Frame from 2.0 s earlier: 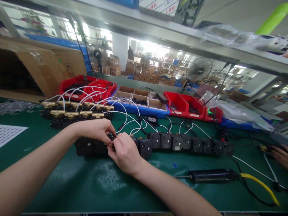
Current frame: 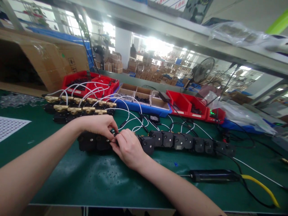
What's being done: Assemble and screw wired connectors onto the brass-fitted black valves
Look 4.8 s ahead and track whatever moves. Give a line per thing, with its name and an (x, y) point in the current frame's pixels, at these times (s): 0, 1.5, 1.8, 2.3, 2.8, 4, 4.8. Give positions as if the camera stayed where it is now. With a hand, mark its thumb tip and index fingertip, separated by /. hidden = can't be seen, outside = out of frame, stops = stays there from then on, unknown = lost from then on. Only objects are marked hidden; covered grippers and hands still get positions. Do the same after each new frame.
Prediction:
left hand: (113, 140)/(117, 137) (112, 140)/(110, 139) (111, 139)/(110, 138) (109, 142)/(114, 137) (111, 141)/(117, 137) stops

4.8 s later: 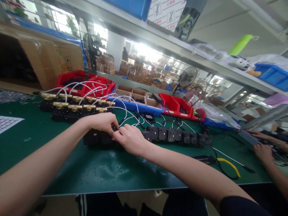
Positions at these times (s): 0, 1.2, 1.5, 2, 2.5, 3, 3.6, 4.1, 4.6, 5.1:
small black plastic cap: hidden (113, 164) (121, 163) (132, 161) (119, 132) (119, 133) hidden hidden hidden hidden
left hand: (115, 135)/(117, 135) (114, 136)/(117, 132) (115, 135)/(118, 131) (114, 137)/(117, 132) (116, 138)/(119, 134) (116, 138)/(119, 134) (116, 137)/(117, 136) (123, 122)/(117, 134) unknown
right hand: (113, 138)/(117, 136) (116, 146)/(114, 144) (113, 172)/(108, 161) (128, 162)/(126, 161) (119, 138)/(117, 138) (118, 138)/(120, 140) (115, 138)/(118, 137) (135, 141)/(133, 141) (127, 172)/(124, 167) (133, 160)/(129, 154)

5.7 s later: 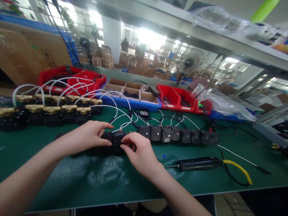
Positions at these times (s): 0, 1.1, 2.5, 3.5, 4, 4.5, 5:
left hand: (112, 142)/(112, 130) (114, 142)/(108, 141) unknown
right hand: (121, 146)/(120, 146) (115, 143)/(116, 146) (125, 181)/(113, 184) (130, 141)/(130, 140) (130, 143)/(130, 143) (130, 142)/(130, 146) (135, 143)/(136, 139)

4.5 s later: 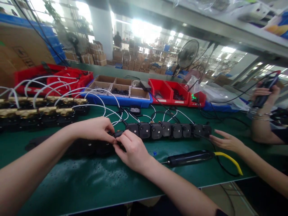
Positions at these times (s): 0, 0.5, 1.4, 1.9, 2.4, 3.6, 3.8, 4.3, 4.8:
small black screw tray: (135, 110) (135, 110) (135, 110) (135, 110) (135, 110) (133, 109) (132, 110) (164, 106) (191, 114)
left hand: (117, 142)/(108, 142) (119, 138)/(112, 137) (157, 146)/(149, 167) unknown
right hand: (115, 143)/(116, 146) (121, 144)/(121, 139) (139, 171)/(137, 173) (157, 167)/(154, 162) (170, 165)/(170, 162) (136, 111)/(136, 111) (134, 112)/(134, 111) (159, 106)/(162, 106) (186, 113)/(189, 111)

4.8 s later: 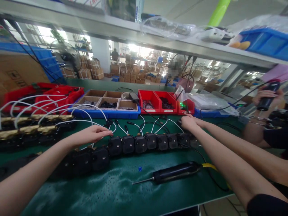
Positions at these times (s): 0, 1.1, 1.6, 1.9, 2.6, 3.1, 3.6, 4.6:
small black screw tray: (180, 123) (187, 123) stops
right hand: (176, 122)/(179, 120) (129, 165)/(127, 164) (125, 146)/(123, 145) (125, 143)/(122, 141) (127, 142)/(125, 145) (126, 145)/(124, 148) (125, 145)/(123, 143) (124, 146)/(125, 146)

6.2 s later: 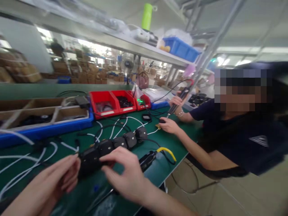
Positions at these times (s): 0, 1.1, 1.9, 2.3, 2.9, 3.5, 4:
left hand: (84, 150)/(85, 170) (86, 166)/(88, 157) (85, 163)/(88, 157) (86, 162)/(87, 159) (87, 162)/(86, 159) (88, 156)/(86, 152) (91, 154)/(106, 156)
right hand: (98, 169)/(94, 164) (87, 162)/(85, 161) (85, 165)/(88, 166) (84, 165)/(86, 167) (86, 164)/(87, 167) (88, 169)/(91, 165) (87, 182)/(82, 180)

